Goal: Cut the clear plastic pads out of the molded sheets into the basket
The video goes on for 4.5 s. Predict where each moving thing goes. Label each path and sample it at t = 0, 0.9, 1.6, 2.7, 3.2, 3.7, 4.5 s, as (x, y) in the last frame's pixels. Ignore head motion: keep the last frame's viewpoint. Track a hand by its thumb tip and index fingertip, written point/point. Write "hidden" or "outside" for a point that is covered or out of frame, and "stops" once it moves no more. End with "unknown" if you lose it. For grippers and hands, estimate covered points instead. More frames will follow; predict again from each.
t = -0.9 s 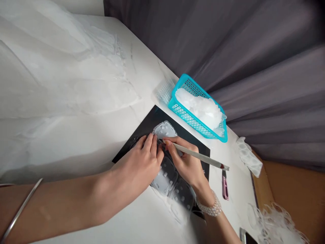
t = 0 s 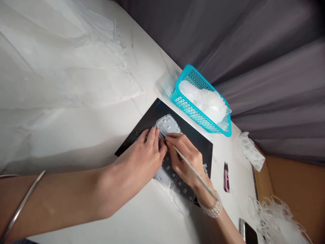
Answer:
long silver craft knife: (191, 167) (241, 148) (284, 217) (232, 161) (243, 177) (236, 212) (257, 189)
clear molded plastic sheet: (172, 178) (178, 165) (190, 178) (190, 178) (200, 185) (194, 185) (203, 187)
clear plastic pad: (168, 125) (193, 130) (167, 156) (169, 141) (169, 150) (170, 152) (174, 156)
left hand: (149, 161)/(163, 143) (157, 160)/(163, 137) (180, 147)/(179, 150) (182, 129)/(172, 134) (185, 140)/(171, 140) (187, 159)/(177, 136) (186, 147)/(184, 131)
right hand: (171, 146)/(163, 142) (212, 133)/(208, 129) (216, 164)/(198, 160) (193, 133)/(206, 145) (196, 147)/(215, 155) (193, 159)/(213, 183) (199, 150)/(216, 159)

